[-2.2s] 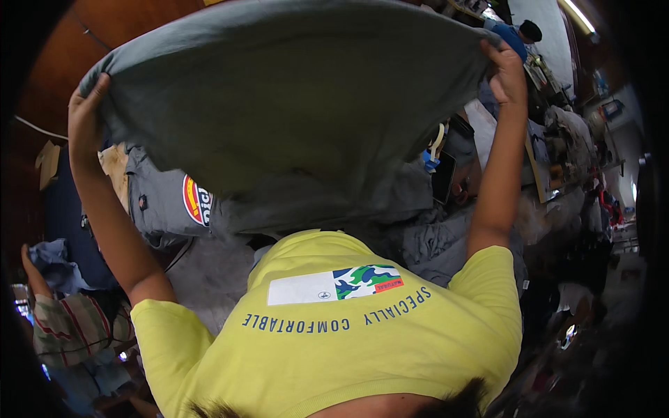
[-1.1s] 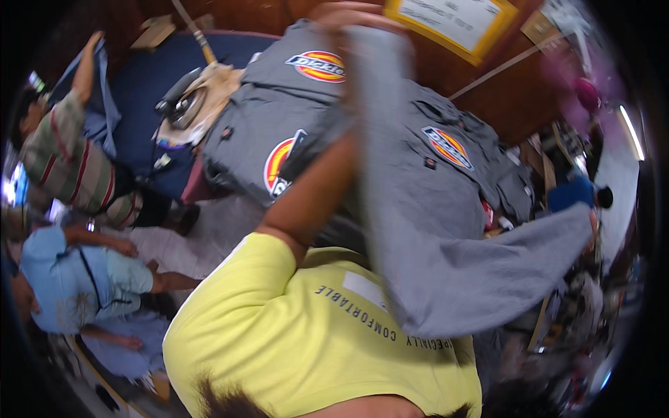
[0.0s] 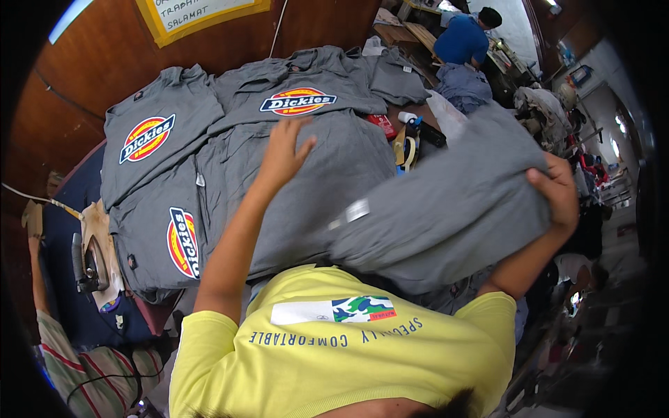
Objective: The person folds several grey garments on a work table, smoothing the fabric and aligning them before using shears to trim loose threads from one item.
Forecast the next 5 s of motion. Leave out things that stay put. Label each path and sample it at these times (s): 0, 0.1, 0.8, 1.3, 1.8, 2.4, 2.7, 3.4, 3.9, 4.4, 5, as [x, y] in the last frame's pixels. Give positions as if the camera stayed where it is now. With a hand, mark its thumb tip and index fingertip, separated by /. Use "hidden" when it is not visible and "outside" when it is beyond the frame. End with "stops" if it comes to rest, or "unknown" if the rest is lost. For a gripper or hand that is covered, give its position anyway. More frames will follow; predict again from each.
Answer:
grey T-shirt: [455, 209] [481, 199] [395, 71] [394, 78] stops
grey T-shirt: [303, 188] [303, 188] [303, 188] [303, 188] [298, 189] [266, 192] [284, 179] [280, 178] [273, 183] [274, 185] [289, 176]
left hand: [312, 143]/[307, 123] [312, 169]/[308, 151] [317, 186]/[314, 169] [270, 206]/[264, 185] [203, 256]/[197, 252] [71, 131]/[70, 120] [156, 139]/[145, 130] [197, 261]/[190, 255] [191, 269]/[181, 261] [192, 270]/[180, 261] [239, 251]/[238, 240]
right hand: [529, 170]/[517, 158] [542, 140]/[536, 132] [404, 87]/[398, 83] [394, 132]/[393, 128] [403, 201]/[412, 191] [466, 60]/[468, 53] [372, 105]/[376, 91] [391, 215]/[393, 206] [397, 213]/[401, 208] [398, 214]/[401, 208] [378, 218]/[391, 209]

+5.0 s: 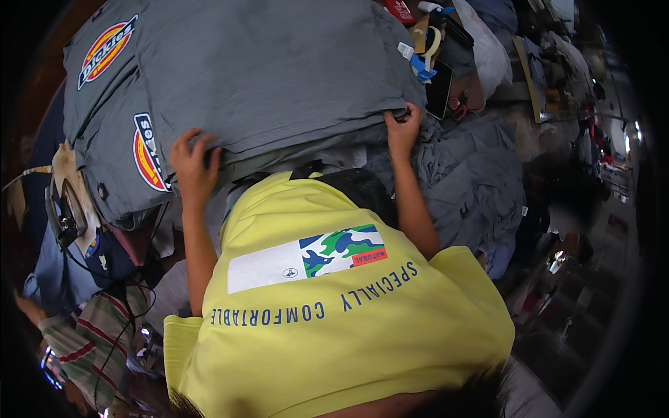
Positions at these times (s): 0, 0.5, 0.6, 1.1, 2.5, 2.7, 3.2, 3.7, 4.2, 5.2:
grey T-shirt: [277, 57] [276, 56] [272, 53] [274, 62] [243, 49] [241, 49] [242, 51] [250, 50] [254, 48] [239, 40]
left hand: [213, 151]/[210, 138] [257, 148]/[255, 137] [257, 148]/[255, 140] [214, 157]/[213, 148] [145, 158]/[149, 147] [146, 158]/[149, 148] [144, 154]/[142, 146] [234, 142]/[231, 117] [229, 140]/[228, 121] [245, 214]/[246, 204]
right hand: [386, 112]/[402, 103] [368, 118]/[367, 114] [364, 120]/[362, 117] [368, 122]/[369, 121] [401, 60]/[403, 53] [403, 61]/[405, 54] [405, 64]/[411, 58] [325, 84]/[321, 79] [329, 83]/[329, 72] [350, 81]/[348, 61]

